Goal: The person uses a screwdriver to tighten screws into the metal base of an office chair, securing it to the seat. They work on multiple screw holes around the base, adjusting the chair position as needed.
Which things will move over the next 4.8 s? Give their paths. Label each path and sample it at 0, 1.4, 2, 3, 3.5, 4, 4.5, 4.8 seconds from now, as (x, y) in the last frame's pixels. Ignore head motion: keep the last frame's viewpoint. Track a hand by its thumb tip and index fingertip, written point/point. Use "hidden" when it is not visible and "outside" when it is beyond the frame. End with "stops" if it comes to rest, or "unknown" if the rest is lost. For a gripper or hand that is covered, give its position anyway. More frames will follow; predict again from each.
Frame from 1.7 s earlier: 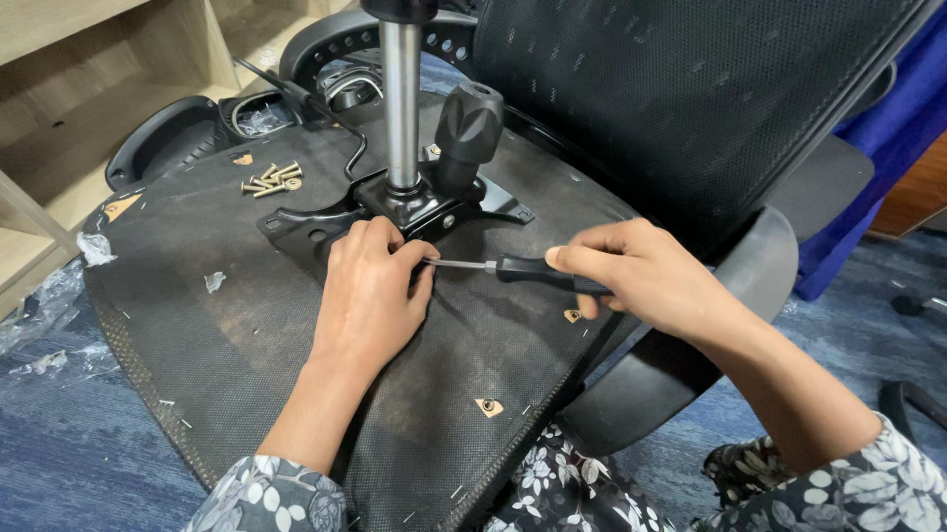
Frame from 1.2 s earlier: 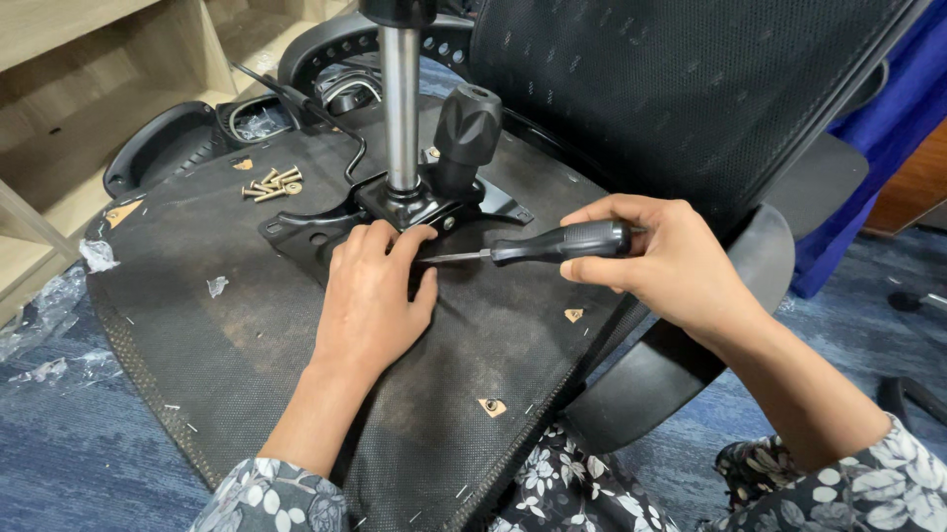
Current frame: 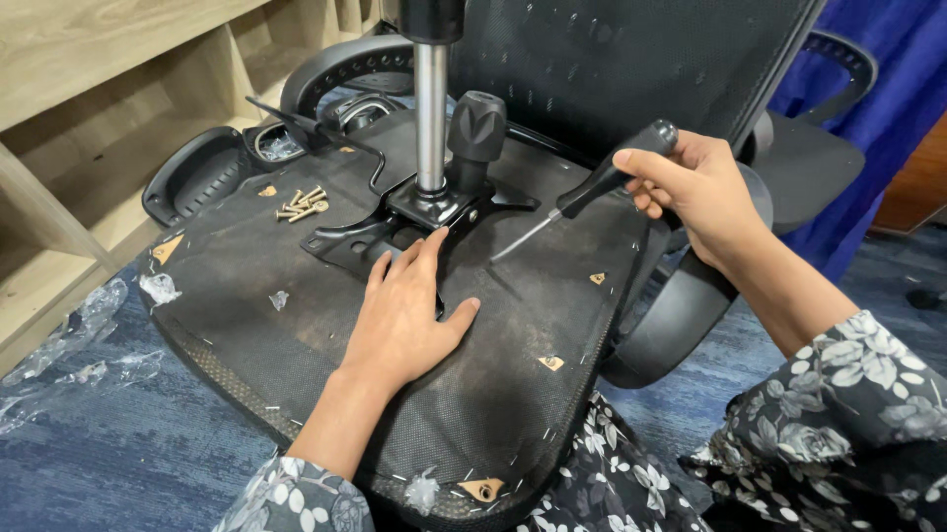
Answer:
black-handled screwdriver: (583, 194) (599, 179) (599, 181) (551, 195) (588, 252) (549, 310) (528, 297) (538, 301)
left hand: (471, 304)/(432, 227) (298, 217)/(308, 213) (324, 190)/(335, 192) (362, 232)/(372, 225) (296, 217)/(312, 211) (322, 229)/(324, 211) (325, 238)/(328, 222) (325, 233)/(328, 218)
right hand: (624, 158)/(628, 168) (640, 137)/(639, 147) (638, 137)/(641, 146) (574, 151)/(568, 148) (622, 180)/(607, 211) (473, 292)/(490, 295) (479, 298)/(492, 283) (490, 305)/(489, 298)

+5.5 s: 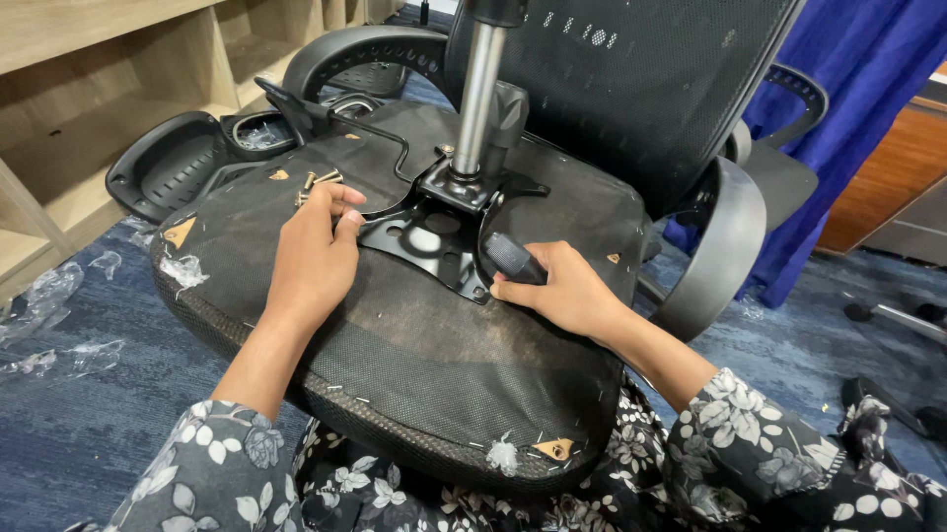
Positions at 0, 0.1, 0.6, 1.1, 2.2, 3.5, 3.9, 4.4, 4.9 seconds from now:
black-handled screwdriver: (550, 293) (550, 294) (568, 288) (577, 296) (575, 292) (558, 156) stops
brass screw: hidden hidden hidden (480, 260) hidden (493, 279) stops
left hand: (353, 216)/(354, 203) (356, 214)/(355, 199) (413, 224)/(411, 201) (486, 271)/(489, 252) (488, 278)/(488, 266) (488, 283)/(489, 268) (484, 279)/(491, 265) (482, 294)/(493, 269) (492, 288)/(486, 269)
right hand: (496, 290)/(504, 288) (494, 291)/(502, 288) (505, 271)/(524, 283) (517, 261)/(535, 275) (519, 257)/(536, 269) (565, 100)/(559, 92) (556, 142)/(541, 94) (561, 150)/(556, 103) (551, 151)/(556, 104)

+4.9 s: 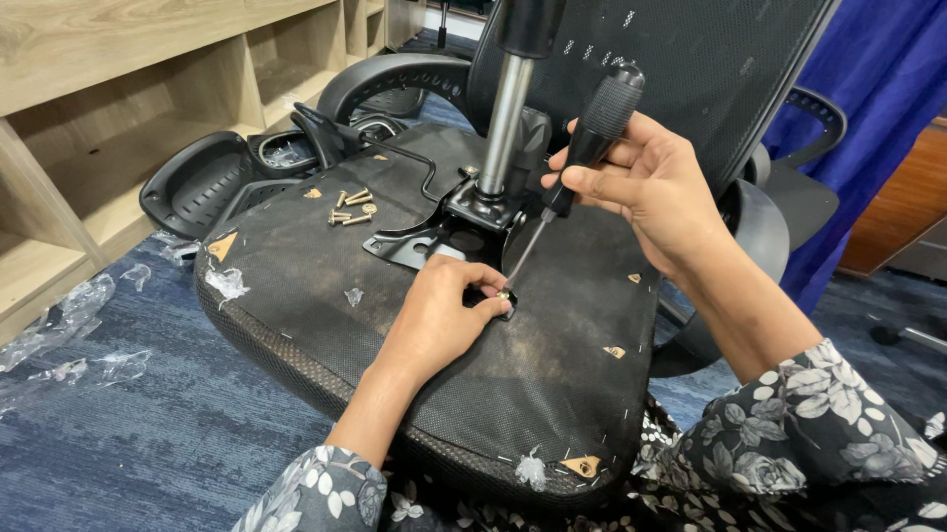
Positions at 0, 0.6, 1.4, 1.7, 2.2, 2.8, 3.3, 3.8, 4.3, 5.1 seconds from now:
black-handled screwdriver: (570, 179) (567, 177) (560, 180) (548, 172) (548, 171) (548, 170) (570, 181) (591, 188) (611, 208) (638, 265)
right hand: (568, 175)/(573, 129) (563, 175)/(566, 127) (574, 193)/(537, 154) (549, 185)/(528, 162) (541, 188)/(525, 169) (537, 195)/(529, 178) (562, 193)/(548, 176) (592, 191)/(578, 179) (615, 204)/(600, 200) (640, 274)/(644, 248)

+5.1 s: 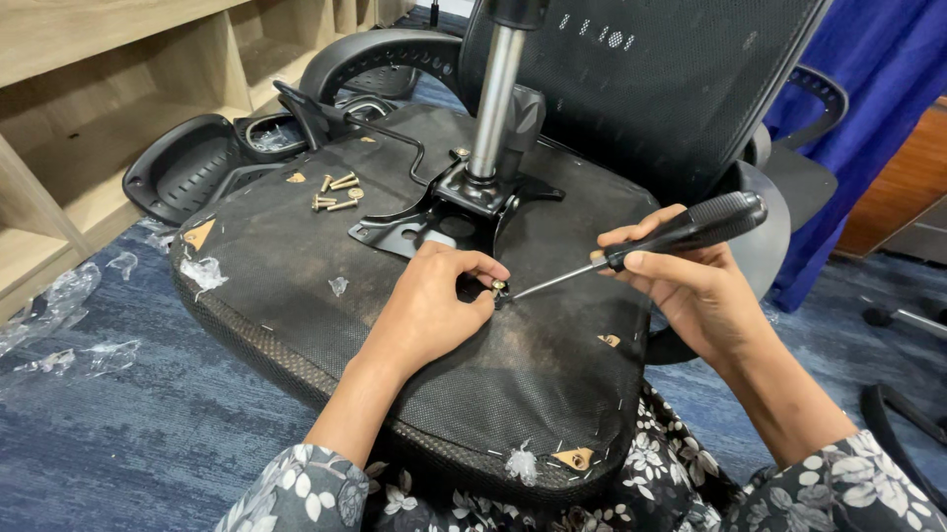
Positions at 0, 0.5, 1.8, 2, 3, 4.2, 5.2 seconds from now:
black-handled screwdriver: (635, 251) (635, 261) (595, 180) (585, 174) (563, 162) (560, 167) (540, 158)
left hand: (485, 296)/(500, 275) (494, 307)/(501, 276) (503, 297)/(492, 279) (503, 297)/(495, 278) (493, 287)/(494, 250) (509, 277)/(500, 260) (504, 262)/(501, 267)
right hand: (636, 260)/(641, 234) (633, 272)/(644, 249) (585, 185)/(591, 161) (569, 182)/(583, 155) (540, 175)/(552, 134) (527, 193)/(541, 146) (523, 185)/(511, 151)

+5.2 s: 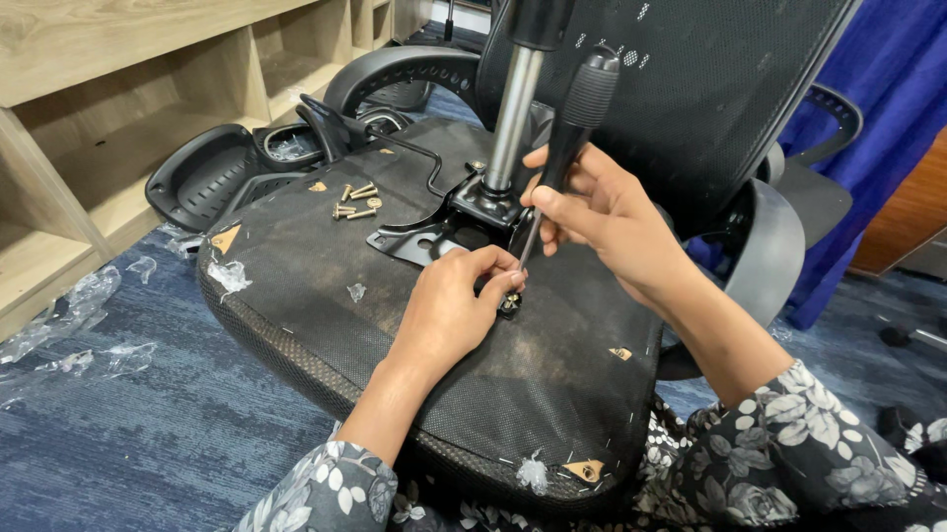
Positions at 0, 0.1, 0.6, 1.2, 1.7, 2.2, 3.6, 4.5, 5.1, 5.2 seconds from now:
black-handled screwdriver: (556, 170) (551, 169) (548, 170) (561, 176) (553, 176) (541, 180) (561, 189) (546, 190) (528, 188) (528, 184)
left hand: (519, 272)/(515, 276) (517, 272)/(514, 275) (522, 272)/(517, 264) (522, 274)/(520, 259) (523, 279)/(513, 267) (518, 287)/(516, 268) (528, 294)/(517, 275) (523, 297)/(521, 280) stops
right hand: (539, 197)/(527, 163) (548, 191)/(525, 164) (527, 208)/(529, 176) (540, 208)/(539, 177) (529, 209)/(534, 164) (541, 209)/(521, 172) (540, 221)/(541, 183) (515, 225)/(522, 187) (540, 210)/(511, 184) (531, 209)/(512, 193)

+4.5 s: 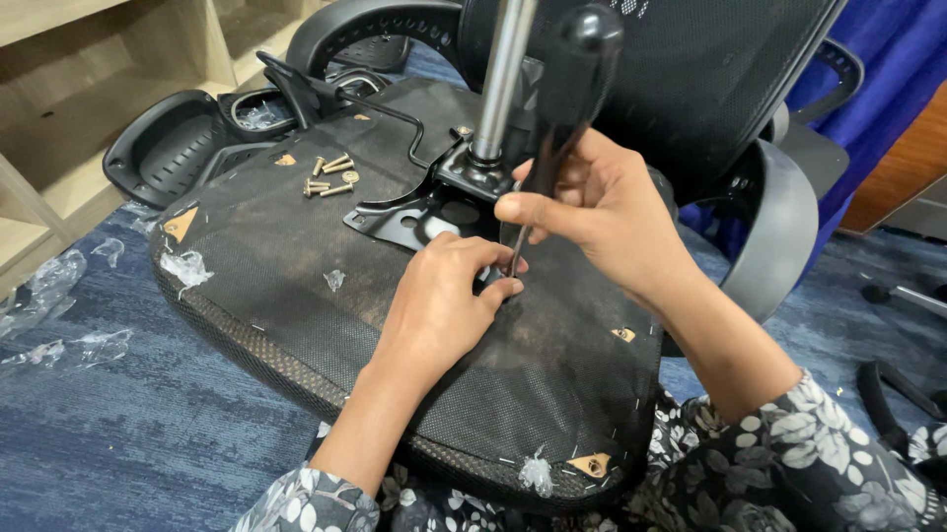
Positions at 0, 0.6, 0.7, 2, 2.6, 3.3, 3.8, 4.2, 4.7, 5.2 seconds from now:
black-handled screwdriver: (545, 166) (524, 164) (524, 159) (549, 163) (564, 161) (566, 155) (569, 157) (563, 155) (539, 145) (559, 156)
right hand: (510, 206)/(517, 163) (538, 189)/(504, 160) (528, 188)/(506, 171) (512, 195)/(523, 148) (546, 193)/(546, 150) (569, 181)/(541, 136) (539, 180)/(533, 142) (547, 187)/(538, 149) (564, 175)/(533, 118) (541, 186)/(530, 140)

